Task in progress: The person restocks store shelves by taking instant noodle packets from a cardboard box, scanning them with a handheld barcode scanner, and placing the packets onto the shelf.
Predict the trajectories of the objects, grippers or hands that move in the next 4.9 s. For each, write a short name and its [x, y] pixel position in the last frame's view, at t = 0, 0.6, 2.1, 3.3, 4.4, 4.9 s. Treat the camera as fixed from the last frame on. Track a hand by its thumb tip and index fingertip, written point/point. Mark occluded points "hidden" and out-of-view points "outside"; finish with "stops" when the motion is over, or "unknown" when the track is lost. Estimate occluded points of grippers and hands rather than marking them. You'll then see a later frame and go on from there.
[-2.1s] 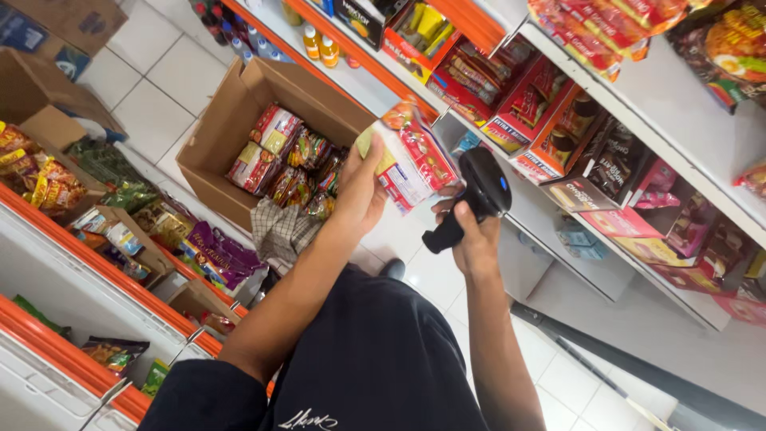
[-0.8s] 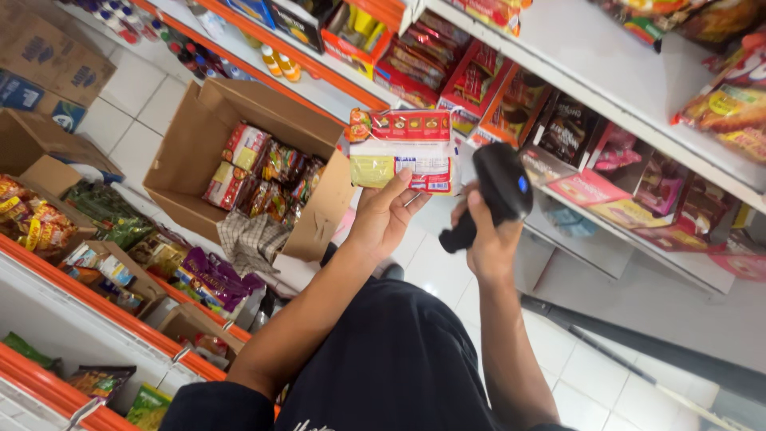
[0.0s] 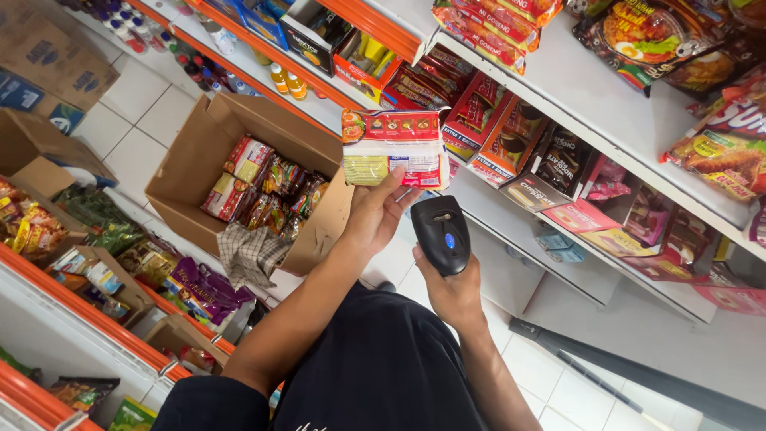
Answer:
black handheld barcode scanner: [442, 233] [359, 222] [360, 166] [303, 216] [424, 156] [410, 132]
red and white Sedaap noodle packet: [394, 148] [313, 140] [267, 143] [237, 129] [327, 121] [340, 71]
left hand: [397, 171]/[398, 152] [312, 162]/[325, 147] [272, 167]/[289, 159] [246, 156]/[259, 144] [312, 138]/[317, 116] [326, 90]/[334, 65]
right hand: [418, 251]/[422, 247] [334, 240]/[344, 234] [320, 176]/[346, 157] [283, 239]/[290, 238] [392, 152]/[417, 137] [410, 136]/[431, 103]

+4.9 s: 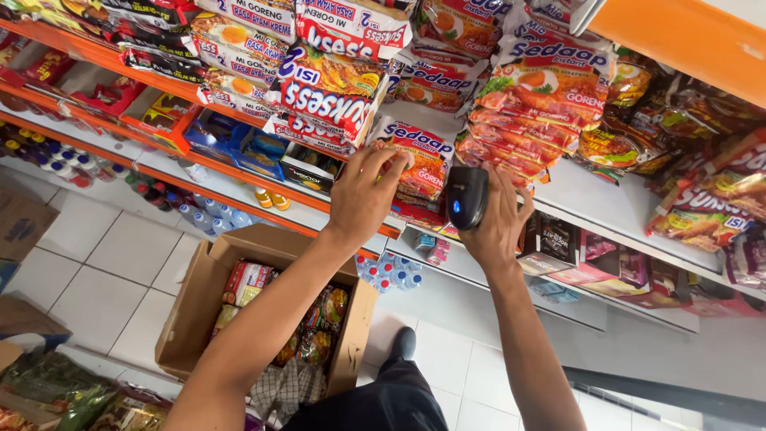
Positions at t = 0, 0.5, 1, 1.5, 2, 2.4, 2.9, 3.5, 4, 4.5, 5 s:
black handheld barcode scanner: [466, 198] [472, 209] [463, 177] [461, 191] [369, 278] [343, 286] [344, 284] [355, 270] [380, 254] [397, 255] [406, 252]
red and white Sedaap noodle packet: [413, 159] [421, 135] [412, 129] [409, 143] stops
red and white Sedaap noodle packet: [227, 321] [227, 321] [227, 321] [227, 321] [227, 321] [227, 321] [132, 278] [208, 248] [300, 245] [325, 255] [330, 261]
left hand: [392, 176]/[404, 155] [413, 173]/[408, 139] [417, 171]/[432, 152] [417, 192]/[423, 176] [318, 292]/[318, 297] [280, 302]/[248, 294] [284, 302]/[258, 295] [286, 268]/[278, 258] [311, 271]/[308, 250] [320, 280]/[323, 258] [313, 277]/[307, 256]
right hand: [462, 201]/[486, 171] [464, 209]/[496, 178] [450, 187]/[488, 153] [451, 197]/[486, 167] [362, 291]/[365, 283] [337, 297]/[342, 297] [336, 296]/[342, 296] [338, 280]/[340, 270] [352, 274]/[360, 247] [365, 278]/[373, 248] [381, 277]/[391, 249]

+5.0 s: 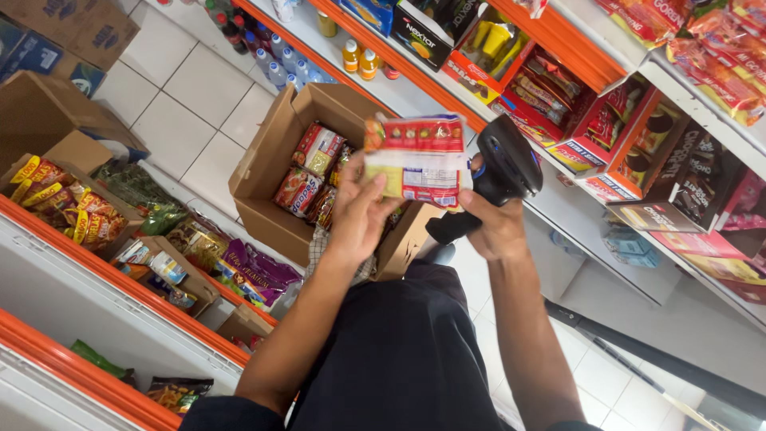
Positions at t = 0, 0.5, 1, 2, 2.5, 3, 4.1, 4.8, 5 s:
black handheld barcode scanner: [502, 168] [473, 161] [477, 162] [484, 174] [440, 217] [532, 154] [630, 82] [632, 68] [624, 72]
red and white Sedaap noodle packet: [414, 160] [434, 233] [444, 221] [431, 178] [431, 161] [470, 197] outside outside outside
left hand: [382, 175]/[377, 150] [426, 219]/[423, 196] [433, 207]/[430, 204] [393, 167]/[397, 171] [392, 159]/[399, 160] [445, 241]/[450, 241] [570, 3]/outside outside outside
right hand: [464, 191]/[481, 161] [447, 209]/[450, 172] [451, 202]/[458, 177] [450, 192]/[477, 170] [420, 240]/[429, 232] [494, 167]/[515, 136] [608, 75]/[678, 42] [616, 74]/[686, 29] [605, 82]/[677, 30]

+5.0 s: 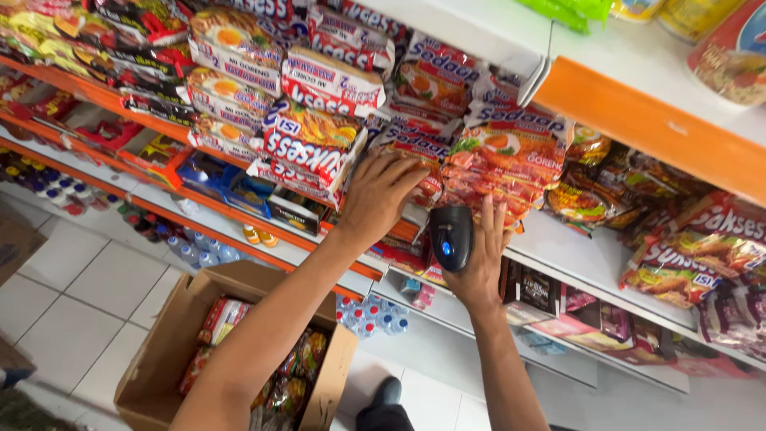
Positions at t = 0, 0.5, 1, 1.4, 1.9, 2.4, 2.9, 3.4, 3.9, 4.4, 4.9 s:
black handheld barcode scanner: [451, 237] [450, 244] [417, 312] [324, 338] [310, 339] [312, 341] [337, 300] [428, 296] [461, 274] [478, 284] [505, 293]
red and white Sedaap noodle packet: [224, 321] [224, 321] [224, 321] [224, 321] [197, 304] [214, 301] [234, 333] [335, 337] [392, 335] [411, 308] [448, 309]
left hand: [414, 188]/[423, 169] [410, 197]/[428, 165] [358, 304]/[361, 299] [265, 314]/[266, 316] [222, 307]/[212, 314] [243, 309]/[238, 318] [256, 348]/[246, 331] [307, 329]/[304, 320] [338, 320]/[330, 309] [366, 319]/[337, 272] [375, 303]/[395, 288]
right hand: [443, 244]/[472, 210] [442, 254]/[466, 220] [393, 307]/[408, 282] [313, 349]/[315, 340] [299, 347]/[303, 347] [302, 348]/[305, 347] [319, 318]/[324, 302] [392, 317]/[404, 294] [423, 295]/[436, 272] [441, 309]/[456, 280] [461, 315]/[476, 282]

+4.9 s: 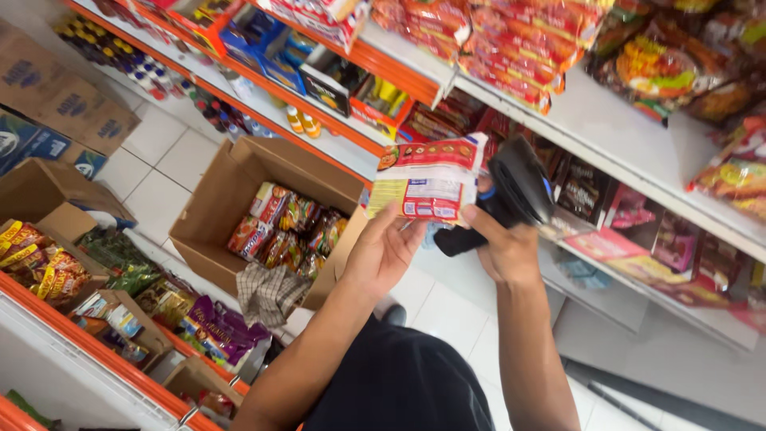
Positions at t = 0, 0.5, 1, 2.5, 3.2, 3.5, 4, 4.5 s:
black handheld barcode scanner: [512, 192] [521, 193] [501, 198] [440, 233] [499, 186] [526, 141] [549, 82] [533, 75]
red and white Sedaap noodle packet: [425, 180] [415, 166] [412, 175] [375, 146] [417, 175] [408, 133] [433, 57] [435, 43]
left hand: [379, 201]/[402, 190] [419, 192]/[426, 178] [416, 195]/[421, 183] [389, 174]/[390, 159] [395, 203]/[409, 175] [396, 164]/[414, 129] [427, 93]/[443, 55] [456, 90]/[470, 45]
right hand: [463, 213]/[482, 181] [469, 205]/[495, 179] [455, 214]/[476, 183] [416, 253]/[415, 247] [461, 190]/[478, 173] [488, 147]/[498, 139] [524, 93]/[570, 58] [514, 77]/[579, 20]

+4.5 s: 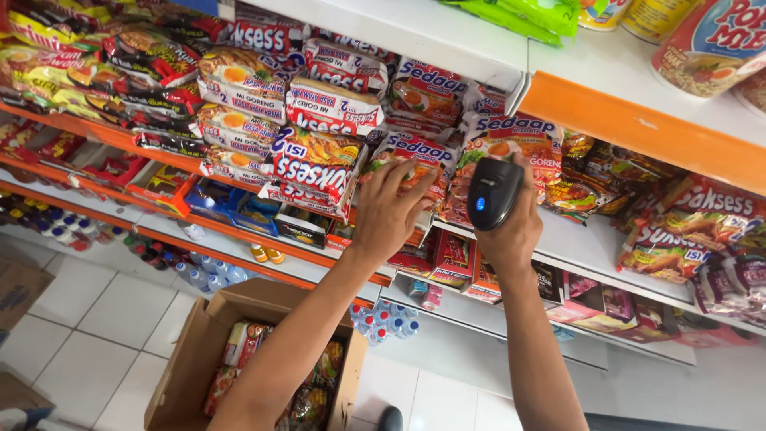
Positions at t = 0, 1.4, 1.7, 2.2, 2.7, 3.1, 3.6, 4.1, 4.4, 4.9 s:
black handheld barcode scanner: [493, 194] [414, 292] [348, 339] [325, 342] [332, 340] [326, 340] [334, 321] [433, 316] [493, 348] [512, 371]
red and white Sedaap noodle packet: [407, 171] [514, 199] stops
red and white Sedaap noodle packet: [245, 344] [245, 344] [245, 344] [245, 344] [170, 297] [167, 293] [214, 310] [362, 332] [495, 397] outside
left hand: [427, 204]/[436, 172] [389, 292]/[389, 278] [304, 349]/[307, 348] [279, 339]/[257, 326] [275, 344]/[251, 328] [277, 318]/[263, 314] [277, 343]/[274, 329] [338, 346]/[347, 325] [410, 368]/[396, 350] [429, 413]/[415, 397]
right hand: [477, 194]/[523, 156] [399, 301]/[415, 265] [338, 360]/[346, 351] [316, 354]/[318, 351] [322, 351]/[329, 349] [316, 350]/[321, 345] [330, 314]/[322, 318] [410, 339]/[416, 314] [472, 370]/[470, 336] [492, 401]/[493, 379]

